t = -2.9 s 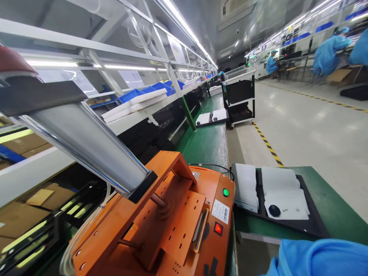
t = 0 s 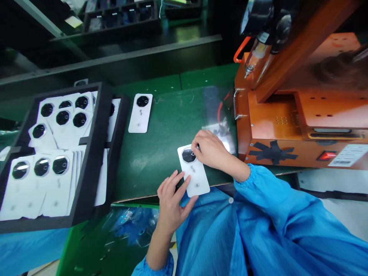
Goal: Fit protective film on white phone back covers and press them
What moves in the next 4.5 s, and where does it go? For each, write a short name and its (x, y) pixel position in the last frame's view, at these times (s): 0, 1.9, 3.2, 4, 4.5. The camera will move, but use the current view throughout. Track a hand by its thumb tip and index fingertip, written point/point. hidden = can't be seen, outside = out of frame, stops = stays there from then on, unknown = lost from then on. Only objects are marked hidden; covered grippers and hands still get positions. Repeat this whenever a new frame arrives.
white phone back cover: (193, 170) (282, 188) (304, 125) (298, 124) (298, 124)
white phone back cover: hidden hidden (265, 199) (266, 178) (279, 204)
left hand: (193, 194)/(191, 178) (242, 152)/(239, 133) (255, 200)/(254, 209) (256, 181)/(256, 182) (268, 206)/(271, 209)
right hand: (195, 146)/(194, 150) (332, 221)/(323, 215) (352, 138)/(320, 124) (362, 189)/outside (292, 226)/(293, 202)

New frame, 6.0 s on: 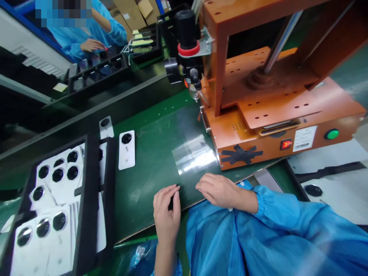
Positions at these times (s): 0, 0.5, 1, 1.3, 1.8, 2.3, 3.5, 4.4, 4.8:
white phone back cover: (106, 127) (106, 127) (106, 127) (106, 127) (106, 127) (106, 127) (118, 107) (151, 207) (141, 211)
small clear protective film: hidden hidden hidden hidden hidden (195, 196) (191, 190) (157, 178) (152, 190)
left hand: (178, 195)/(180, 188) (187, 186)/(186, 179) (185, 186)/(186, 183) (185, 186)/(186, 181) (184, 185)/(185, 185) (189, 196)/(182, 174) (128, 106)/(122, 109) (182, 217)/(167, 205) (187, 208)/(172, 200)
right hand: (202, 190)/(196, 190) (196, 185)/(190, 182) (189, 185)/(188, 182) (192, 186)/(193, 185) (188, 186)/(187, 184) (204, 194)/(202, 194) (203, 191)/(199, 191) (160, 176)/(160, 179) (154, 184)/(156, 188)

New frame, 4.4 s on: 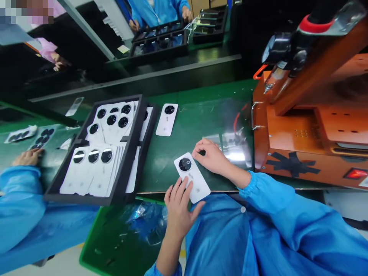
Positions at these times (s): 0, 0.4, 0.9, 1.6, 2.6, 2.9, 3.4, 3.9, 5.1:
white phone back cover: hidden hidden hidden hidden hidden hidden outside (353, 218) outside
white phone back cover: (192, 177) (190, 175) (190, 174) (192, 175) outside outside outside (346, 137) (336, 139)
small clear protective film: (191, 156) (183, 165) (182, 165) (183, 165) hidden hidden hidden hidden hidden
left hand: (200, 200)/(192, 183) (207, 194)/(196, 181) (207, 194)/(196, 181) (206, 193)/(195, 182) (251, 158)/(245, 149) (351, 160)/(311, 143) outside (267, 213)/(267, 222) (277, 200)/(275, 203)
right hand: (194, 154)/(194, 157) (186, 160)/(187, 164) (185, 158)/(186, 163) (185, 159)/(187, 161) outside/(362, 242) outside outside (366, 142)/(342, 129) outside

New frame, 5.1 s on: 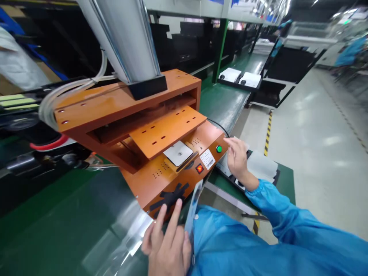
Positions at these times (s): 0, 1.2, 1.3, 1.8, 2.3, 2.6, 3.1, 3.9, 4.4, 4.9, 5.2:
white phone back cover: (193, 215) (201, 224) (201, 224) (214, 225) (214, 228) (215, 227) (253, 187) (236, 189) stops
left hand: (184, 232)/(185, 235) (195, 240)/(203, 231) (195, 241)/(203, 231) (204, 246)/(212, 244) (202, 248)/(209, 247) (202, 247)/(208, 244) (214, 249)/(215, 237) outside/(130, 275) (112, 275)/(104, 266) outside/(106, 269) outside/(105, 262)
right hand: (230, 148)/(223, 139) (208, 214)/(200, 206) (208, 213)/(200, 206) (208, 201)/(211, 204) (208, 202)/(207, 207) (210, 208)/(208, 208) (250, 182)/(249, 180) (198, 240)/(193, 245) (105, 269)/(107, 267) outside/(109, 274) (127, 271)/outside

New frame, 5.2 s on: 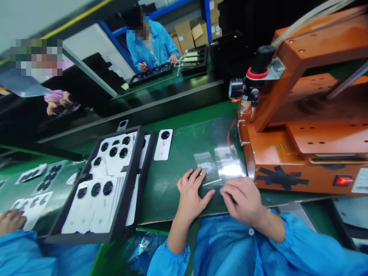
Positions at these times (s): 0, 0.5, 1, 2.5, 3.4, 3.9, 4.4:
white phone back cover: (163, 145) (163, 143) (166, 157) (208, 189) (208, 189) (207, 190) (344, 227)
left hand: (212, 192)/(206, 173) (165, 139)/(159, 137) (164, 157)/(152, 148) (216, 216)/(208, 198) (216, 215)/(207, 199) (216, 216)/(208, 200) (268, 177)/(257, 159)
right hand: (224, 192)/(221, 190) (226, 203)/(227, 207) (225, 185)/(226, 191) (199, 173)/(200, 176) (201, 171)/(202, 174) (224, 221)/(214, 205) outside

